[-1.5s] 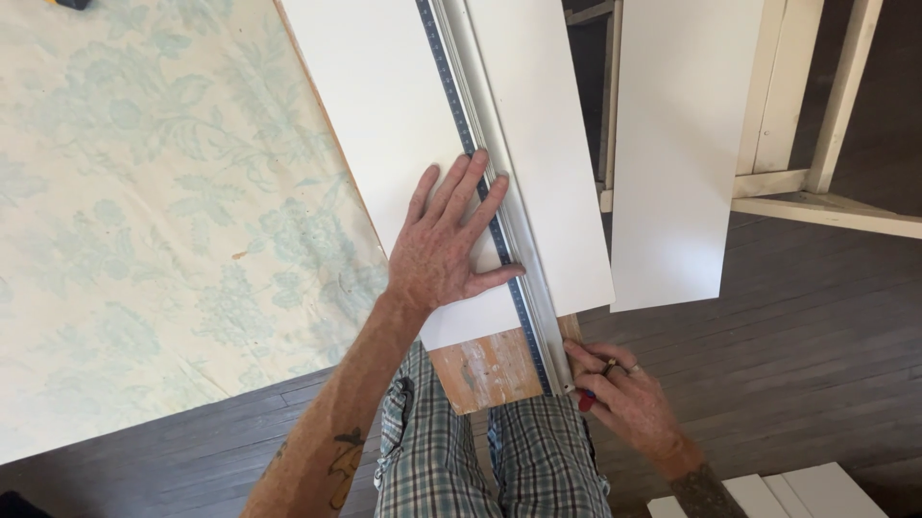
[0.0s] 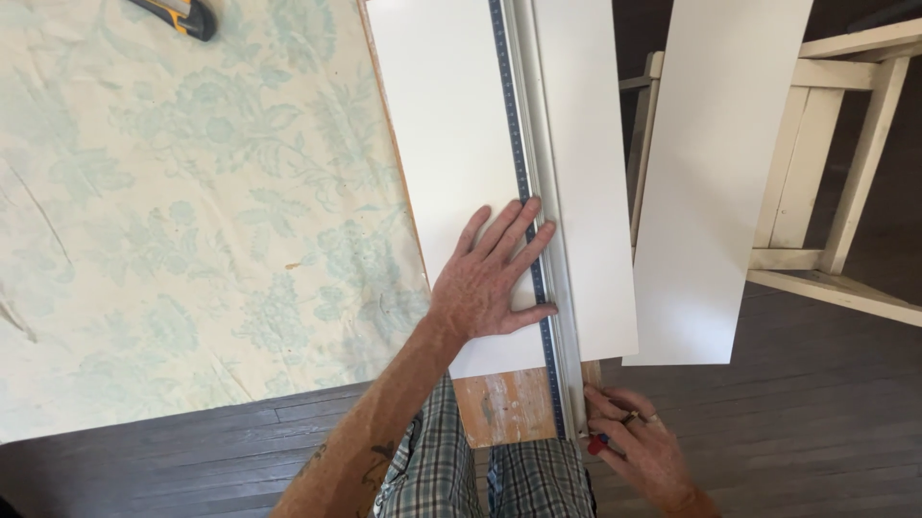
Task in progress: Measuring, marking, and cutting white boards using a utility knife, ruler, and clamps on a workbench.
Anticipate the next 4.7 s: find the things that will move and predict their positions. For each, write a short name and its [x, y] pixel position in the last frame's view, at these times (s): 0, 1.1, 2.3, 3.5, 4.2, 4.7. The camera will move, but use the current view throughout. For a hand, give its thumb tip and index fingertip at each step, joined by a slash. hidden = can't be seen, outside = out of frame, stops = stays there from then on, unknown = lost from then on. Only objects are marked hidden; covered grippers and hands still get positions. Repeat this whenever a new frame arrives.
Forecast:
red and blue marking pencil: [604, 437] [603, 437] [600, 440] [601, 438] [641, 402] [249, 202]
left hand: [559, 310]/[553, 224] [561, 311]/[552, 225] [561, 311]/[549, 227] [560, 311]/[550, 226] [570, 314]/[559, 222] [573, 319]/[568, 237]
right hand: [591, 438]/[592, 426] [595, 440]/[590, 424] [591, 442]/[587, 427] [588, 441]/[588, 424] [612, 409]/[618, 404] [332, 177]/[289, 169]

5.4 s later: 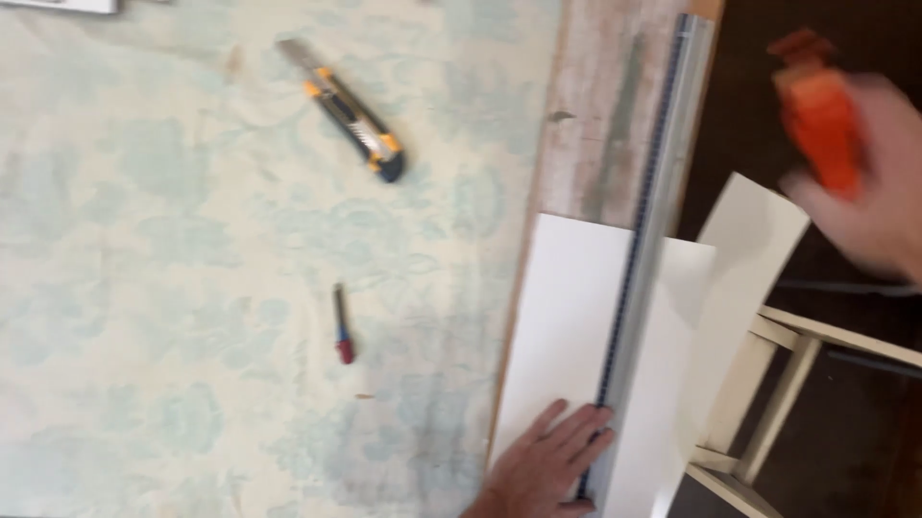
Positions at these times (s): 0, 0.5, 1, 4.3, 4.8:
orange spring clamp: [821, 118] [806, 353] [799, 478] hidden hidden
left hand: [589, 509]/[611, 430] [601, 501]/[614, 423] [602, 502]/[613, 427] [591, 492]/[620, 424] [586, 489]/[610, 418]

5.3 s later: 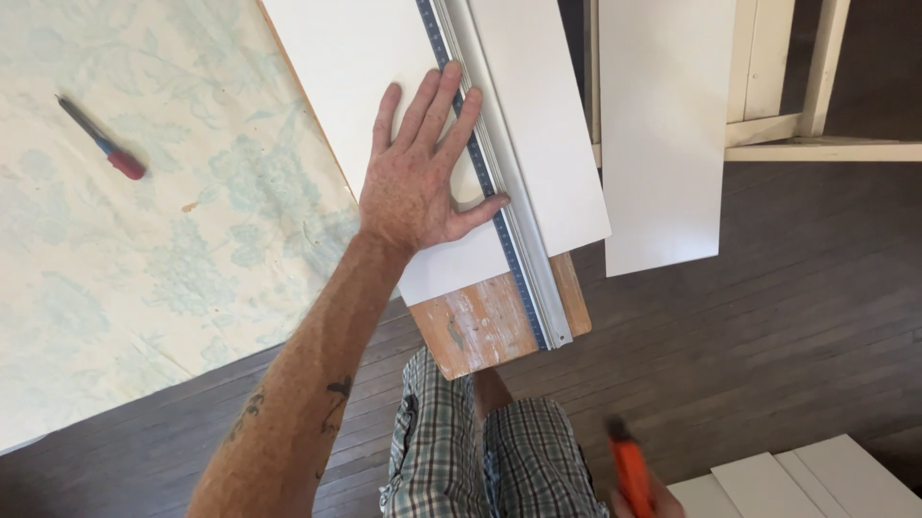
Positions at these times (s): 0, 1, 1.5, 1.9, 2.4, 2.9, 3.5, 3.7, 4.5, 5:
yellow and black utility knife: outside outside outside outside outside [646, 332] [583, 336] [582, 340] [660, 266] [675, 270]
orange spring clamp: [631, 469] [558, 353] stops
left hand: [514, 198]/[480, 93] [510, 201]/[478, 95] [451, 119]/[508, 101] [517, 121]/[526, 61] [475, 111]/[466, 36] [508, 201]/[465, 34] [502, 200]/[451, 32] [503, 200]/[452, 33] [508, 195]/[455, 30] [509, 195]/[456, 29]
right hand: [599, 475]/[607, 456] [543, 384]/[557, 376] [204, 90]/[197, 3] outside outside [641, 346]/[660, 302] [581, 356]/[588, 316] [580, 359]/[587, 319] [635, 269]/[650, 249] [634, 277]/[654, 255]

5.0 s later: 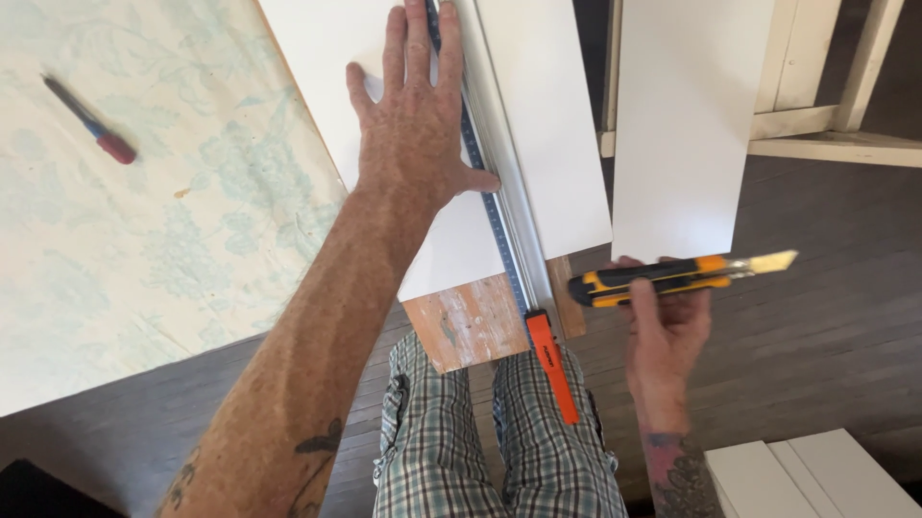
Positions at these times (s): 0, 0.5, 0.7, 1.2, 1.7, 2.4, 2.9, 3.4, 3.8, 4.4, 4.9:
yellow and black utility knife: [670, 276] [581, 328] [569, 335] [567, 337] [566, 335] [496, 31] outside outside outside outside [615, 83]
left hand: [501, 189]/[445, 8] [495, 191]/[440, 12] [494, 191]/[440, 13] [494, 191]/[439, 13] [494, 192]/[437, 12] [499, 196]/[460, 20] [483, 122]/[469, 44] [482, 126]/[466, 47] [491, 135]/[462, 49] [510, 198]/[461, 17] [491, 151]/outside
right hand: [626, 282]/[649, 259] [568, 351]/[588, 308] [561, 356]/[576, 310] [561, 357]/[571, 309] [560, 358]/[570, 309] [499, 115]/[526, 43] outside outside outside outside [566, 166]/[596, 123]

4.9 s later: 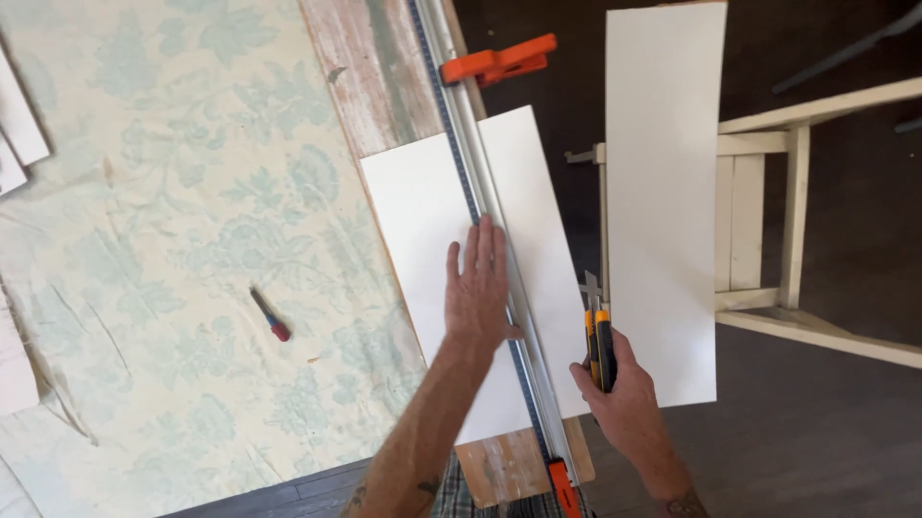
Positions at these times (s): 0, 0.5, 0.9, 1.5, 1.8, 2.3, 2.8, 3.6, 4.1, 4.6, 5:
yellow and black utility knife: [598, 338] [578, 298] [500, 173] [489, 167] [490, 172] [498, 200] [506, 235] [526, 301] [535, 339] [546, 379] [556, 411]
right hand: [573, 366]/[591, 334] [568, 328]/[582, 274] [494, 200]/[494, 146] [492, 197]/[486, 142] [495, 199]/[488, 143] [502, 227]/[495, 173] [510, 265]/[505, 212] [530, 328]/[527, 277] [538, 364]/[535, 316] [547, 402]/[544, 352] [555, 436]/[554, 385]

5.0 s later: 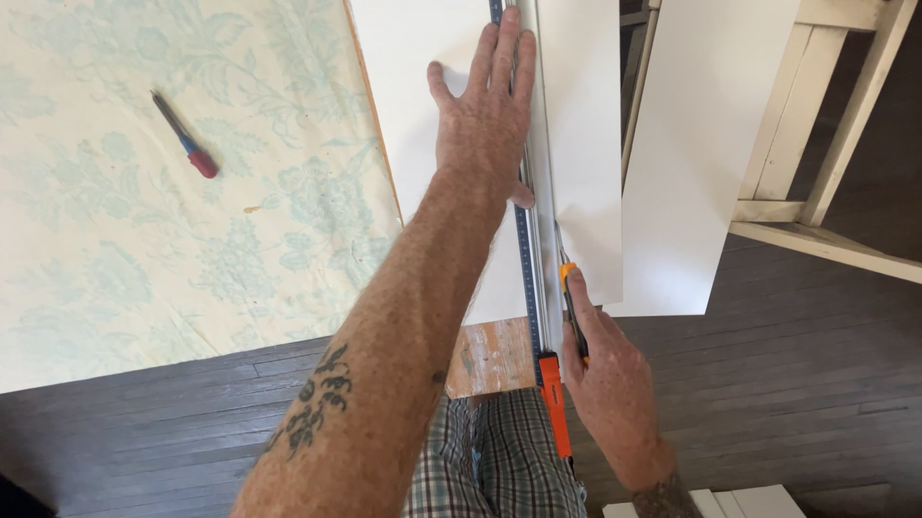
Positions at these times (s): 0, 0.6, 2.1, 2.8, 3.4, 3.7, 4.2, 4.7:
yellow and black utility knife: [572, 302] [579, 376] outside [555, 71] [561, 214] [566, 271] [571, 350] [587, 402]
left hand: [528, 212]/[526, 36] [524, 213]/[522, 36] [530, 207]/[543, 46] [529, 201]/[538, 37] [528, 207]/[530, 35] stops
right hand: [566, 331]/[575, 272] [569, 401]/[577, 347] outside [555, 117]/[565, 28] [559, 247]/[568, 184] [560, 304]/[574, 243] [568, 388]/[577, 332] [584, 428]/[599, 373]

